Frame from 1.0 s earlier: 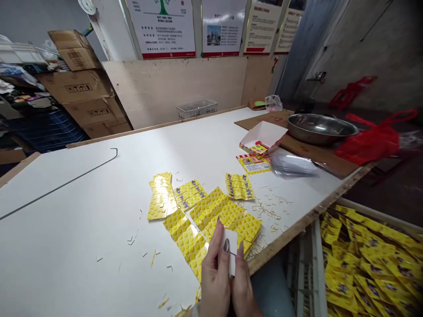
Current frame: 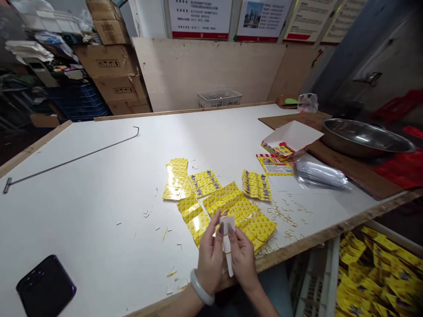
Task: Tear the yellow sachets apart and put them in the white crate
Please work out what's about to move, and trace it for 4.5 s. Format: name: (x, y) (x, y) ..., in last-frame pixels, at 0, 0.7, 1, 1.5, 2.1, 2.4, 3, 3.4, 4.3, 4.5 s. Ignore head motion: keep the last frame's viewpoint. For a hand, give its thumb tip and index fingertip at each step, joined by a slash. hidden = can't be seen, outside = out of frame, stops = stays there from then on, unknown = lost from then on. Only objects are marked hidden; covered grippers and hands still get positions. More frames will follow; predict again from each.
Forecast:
folded sachet strip, white with yellow and purple print: (227, 236) (214, 232) (202, 238) (213, 231) (214, 231) (206, 223) (206, 222) (210, 227) (204, 217) (200, 217)
yellow patterned sachet sheet: (195, 218) (196, 223) (195, 222) (198, 227) (201, 231) (199, 237) (200, 235) (202, 240) (204, 244) (203, 245)
left hand: (220, 229)/(220, 214) (201, 231)/(201, 236) (199, 232)/(202, 236) (203, 227)/(203, 234) (197, 219)/(196, 212) (195, 217)/(196, 212) (194, 218)/(198, 216) (199, 215)/(197, 219) (196, 224)/(196, 228) (196, 224)/(196, 229)
right hand: (227, 233)/(222, 234) (214, 225)/(215, 231) (203, 232)/(204, 239) (214, 222)/(215, 229) (217, 222)/(216, 229) (209, 214)/(208, 218) (206, 216)/(206, 224) (212, 218)/(212, 227) (203, 214)/(209, 219) (202, 217)/(206, 220)

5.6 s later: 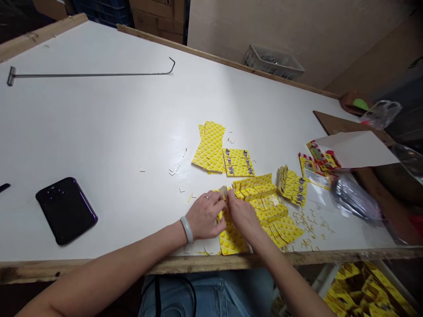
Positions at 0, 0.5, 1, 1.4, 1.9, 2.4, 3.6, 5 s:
folded sachet strip, white with yellow and purple print: (224, 195) (225, 194) (233, 207) (230, 203) (228, 202) (230, 202) (231, 208) (230, 210)
yellow patterned sachet sheet: (231, 229) (228, 222) (225, 223) (225, 221) (224, 222) (226, 222) (227, 226) (229, 229)
right hand: (231, 202)/(228, 199) (231, 203)/(229, 200) (234, 225)/(243, 214) (236, 224)/(231, 225) (234, 225)/(230, 224) (228, 224)/(233, 216) (236, 226)/(237, 211) (237, 218)/(232, 203)

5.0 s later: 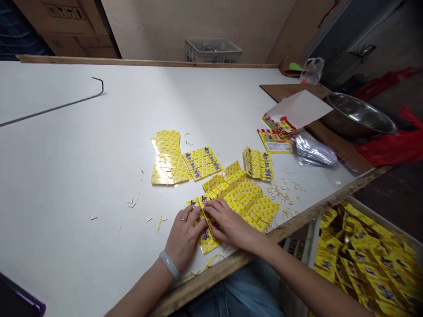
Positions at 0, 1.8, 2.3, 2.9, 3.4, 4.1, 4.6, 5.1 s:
folded sachet strip, white with yellow and purple print: (204, 218) (214, 212) hidden hidden hidden hidden hidden hidden
yellow patterned sachet sheet: (208, 240) (207, 217) hidden hidden hidden hidden hidden hidden
yellow patterned sachet sheet: (251, 202) (251, 202) (251, 202) (251, 202) (246, 210) (250, 202) (202, 219) (196, 211)
right hand: (212, 224)/(201, 212) (230, 237)/(227, 223) (403, 264)/(406, 259) (300, 201)/(298, 197) (255, 179)/(264, 182) (280, 192)/(280, 197) (218, 211)/(221, 219) (212, 222)/(203, 214)

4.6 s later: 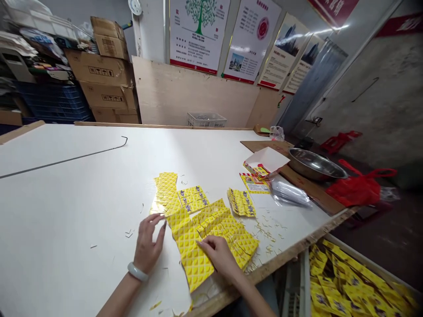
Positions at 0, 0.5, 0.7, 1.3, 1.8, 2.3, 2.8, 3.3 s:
yellow patterned sachet sheet: (189, 247) (186, 242) (186, 243) (192, 247) (195, 261) (196, 262) (197, 264) (194, 260)
left hand: (164, 228)/(165, 217) (187, 250)/(185, 254) (186, 249)/(185, 255) (190, 260)/(189, 261) (185, 242)/(185, 238) (185, 241)/(184, 245) (184, 244)/(184, 246) (178, 234)/(180, 227)
right hand: (203, 239)/(206, 249) (198, 253)/(191, 244) (194, 249)/(188, 246) (198, 238)/(201, 245) (197, 240)/(192, 231) (191, 239)/(187, 238) (196, 226)/(198, 231) (240, 203)/(244, 211)

